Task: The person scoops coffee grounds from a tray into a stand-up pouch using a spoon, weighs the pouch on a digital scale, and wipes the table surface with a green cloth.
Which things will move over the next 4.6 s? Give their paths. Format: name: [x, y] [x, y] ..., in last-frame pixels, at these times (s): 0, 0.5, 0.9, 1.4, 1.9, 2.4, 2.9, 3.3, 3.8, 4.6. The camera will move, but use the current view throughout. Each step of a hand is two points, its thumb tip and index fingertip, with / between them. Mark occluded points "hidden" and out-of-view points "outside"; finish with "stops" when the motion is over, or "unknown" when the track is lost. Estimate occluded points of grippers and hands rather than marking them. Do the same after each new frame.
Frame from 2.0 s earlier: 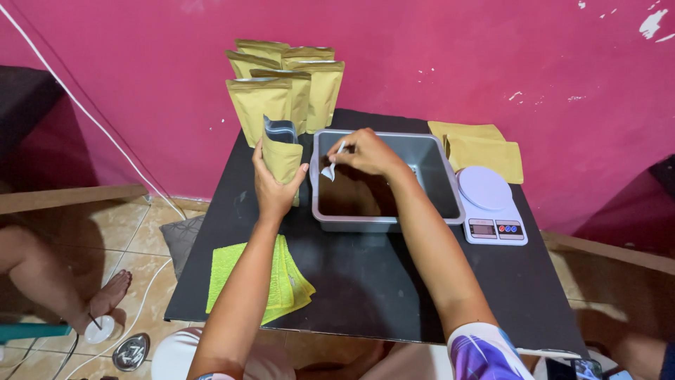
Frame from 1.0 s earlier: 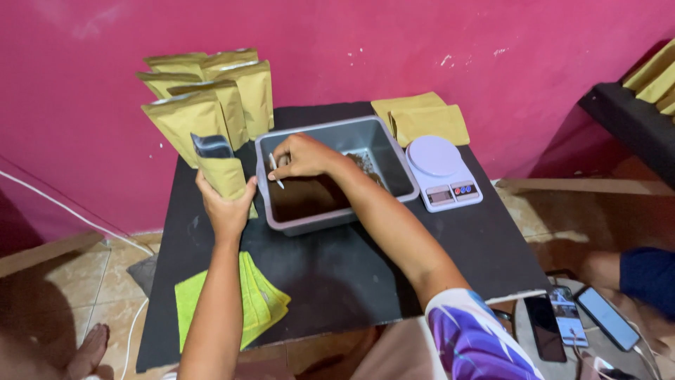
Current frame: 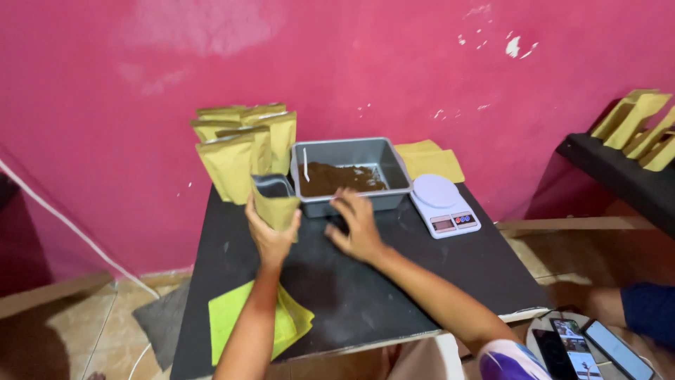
open yellow stand-up pouch: [275, 207] [358, 210] [342, 212] [373, 203] [347, 220] [352, 215] [351, 217] [347, 216] [384, 207] [377, 210]
gray tray of coffee grounds: [349, 175] [356, 163] stops
left hand: [302, 211]/[254, 192] [324, 230]/[288, 194] [332, 243]/[321, 218] [304, 232]/[308, 207] [339, 258]/[336, 238] [346, 257]/[333, 220] [337, 255]/[328, 221] [335, 256]/[331, 229] [327, 244]/[326, 209] [339, 252]/[327, 204]
right hand: [327, 228]/[330, 197] [337, 241]/[350, 220] [351, 251]/[348, 232] [353, 240]/[356, 218] [352, 263]/[352, 229] [350, 255]/[353, 230] [349, 248]/[351, 233] [350, 257]/[352, 234] [356, 237]/[361, 223] [353, 241]/[362, 222]

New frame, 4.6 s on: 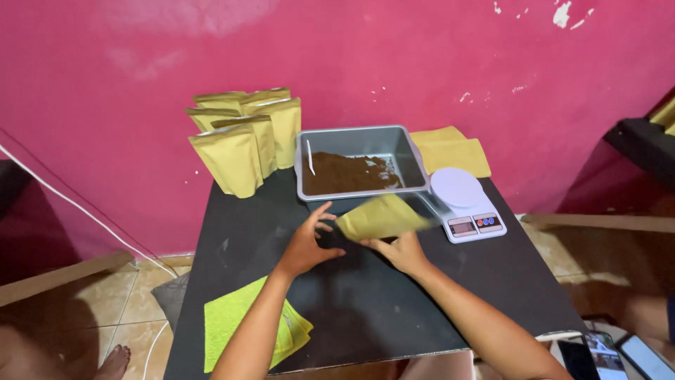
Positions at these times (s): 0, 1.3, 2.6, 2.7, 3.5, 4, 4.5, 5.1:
open yellow stand-up pouch: [382, 217] [350, 251] [357, 217] [356, 217] [375, 240] stops
left hand: [343, 258]/[332, 205] [338, 251]/[337, 219] [329, 242]/[336, 225] [329, 242]/[336, 224] [273, 208]/[287, 215] [584, 222]/[547, 147] [604, 168]/[574, 145] [542, 117]/[536, 79]
right hand: [357, 248]/[367, 227] [357, 246]/[356, 223] [351, 257]/[355, 237] [352, 257]/[356, 238] [453, 230]/[455, 189] [513, 209]/[503, 169] [570, 140]/[582, 101] [560, 63]/[478, 29]

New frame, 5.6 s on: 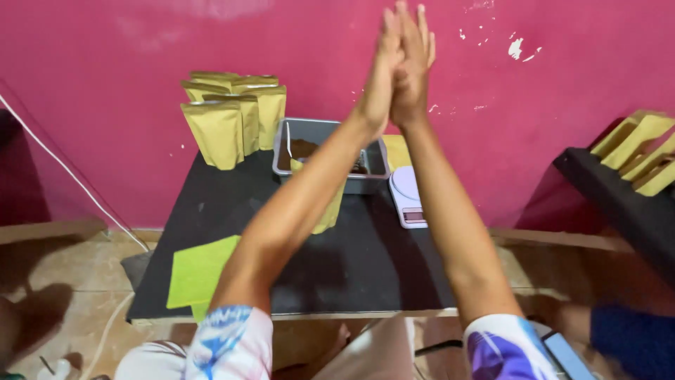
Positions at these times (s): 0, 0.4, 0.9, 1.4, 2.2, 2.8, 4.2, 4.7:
open yellow stand-up pouch: [330, 210] [330, 210] [330, 210] [318, 198] [490, 186] [492, 187] [476, 195] [473, 194]
green cloth: [200, 274] [200, 274] [200, 274] [233, 279] [376, 268] [377, 210] [191, 224] [176, 210]
left hand: [473, 167]/[503, 167] [396, 118]/[378, 79] [346, 86]/[345, 47] [246, 255]/[215, 227] [384, 276]/[380, 248] [390, 218]/[381, 190] [208, 218]/[187, 207] [172, 208]/[173, 211]
right hand: [393, 63]/[384, 17] [351, 94]/[335, 59] [480, 118]/[427, 88] [335, 215]/[341, 189] [509, 199]/[502, 197] [507, 197]/[505, 191] [493, 201]/[488, 198] [492, 202]/[484, 204]

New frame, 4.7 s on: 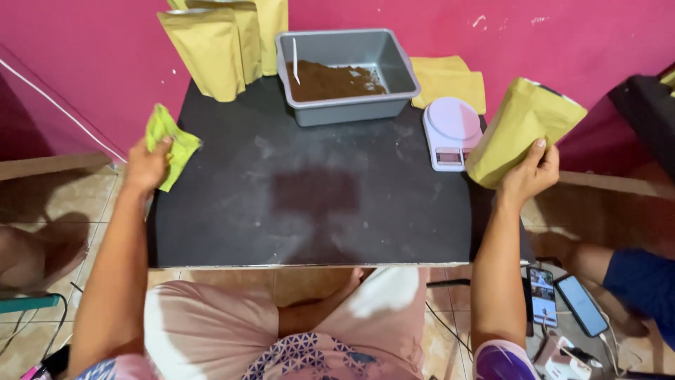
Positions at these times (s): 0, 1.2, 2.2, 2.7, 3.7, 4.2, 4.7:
open yellow stand-up pouch: [523, 131] [514, 124] [516, 121] [521, 130] [510, 126] stops
green cloth: [172, 146] [148, 191] [231, 202] [333, 212] [225, 129] [279, 112] [280, 118]
left hand: [167, 143]/[168, 147] [144, 209]/[156, 213] [266, 227]/[241, 195] [372, 250]/[347, 209] [258, 140]/[237, 123] [310, 125]/[298, 102] [300, 133]/[286, 118]
right hand: [543, 141]/[532, 143] [537, 139]/[527, 139] [537, 139]/[527, 139] [535, 141]/[527, 140] [530, 139]/[523, 140] [528, 139]/[523, 136] [526, 135]/[521, 131]

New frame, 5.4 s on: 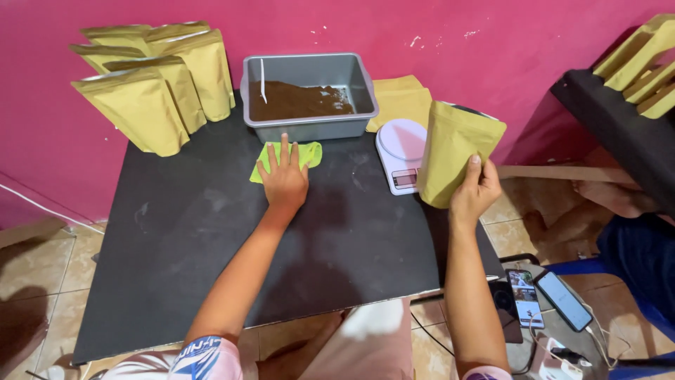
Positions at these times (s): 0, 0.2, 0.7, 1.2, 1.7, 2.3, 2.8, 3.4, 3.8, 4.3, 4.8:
green cloth: [286, 159] [305, 154] [350, 149] [337, 156] [263, 161] [131, 187] [121, 185] [181, 166] [101, 190] [185, 154] [79, 221]
left hand: [307, 165]/[294, 143] [322, 158]/[311, 140] [379, 151]/[370, 137] [361, 155]/[351, 148] [290, 163]/[278, 151] [150, 179]/[128, 177] [130, 191]/[119, 184] [213, 163]/[195, 162] [126, 180]/[113, 190] [210, 148]/[196, 147] [107, 196]/[100, 206]

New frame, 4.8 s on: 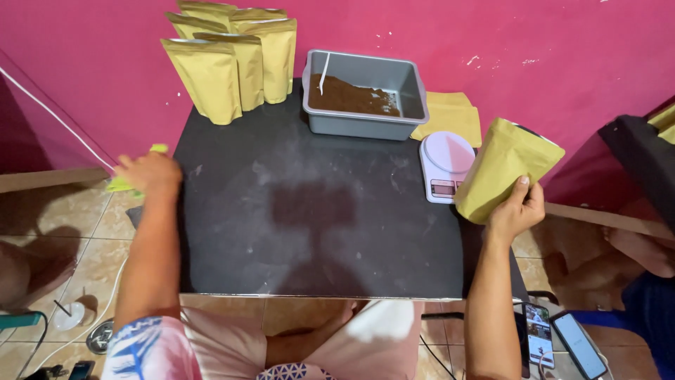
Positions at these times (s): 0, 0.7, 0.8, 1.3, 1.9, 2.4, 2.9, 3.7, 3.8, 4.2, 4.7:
open yellow stand-up pouch: [506, 169] [508, 168] [506, 169] [500, 171] [492, 168] [484, 162] [385, 148] [362, 153] stops
green cloth: [135, 172] [170, 172] [155, 192] [108, 191] [128, 172] [192, 218] [242, 205] [258, 224] [256, 225] [198, 222] [223, 206]
left hand: [164, 153]/[155, 162] [191, 177]/[165, 168] [171, 189]/[167, 201] [134, 207]/[130, 210] [135, 194]/[122, 191] [212, 242]/[199, 214] [270, 239]/[262, 222] [252, 204]/[217, 207] [250, 217]/[232, 218] [182, 192]/[172, 181] [252, 214]/[234, 187]
right hand: [525, 178]/[517, 178] [526, 178]/[515, 181] [526, 179]/[516, 182] [518, 180]/[509, 179] [511, 174]/[504, 172] [505, 170]/[499, 167] [407, 156]/[401, 163] [361, 190]/[368, 179] [362, 190]/[368, 179] [365, 192]/[367, 174] [374, 178]/[389, 154]

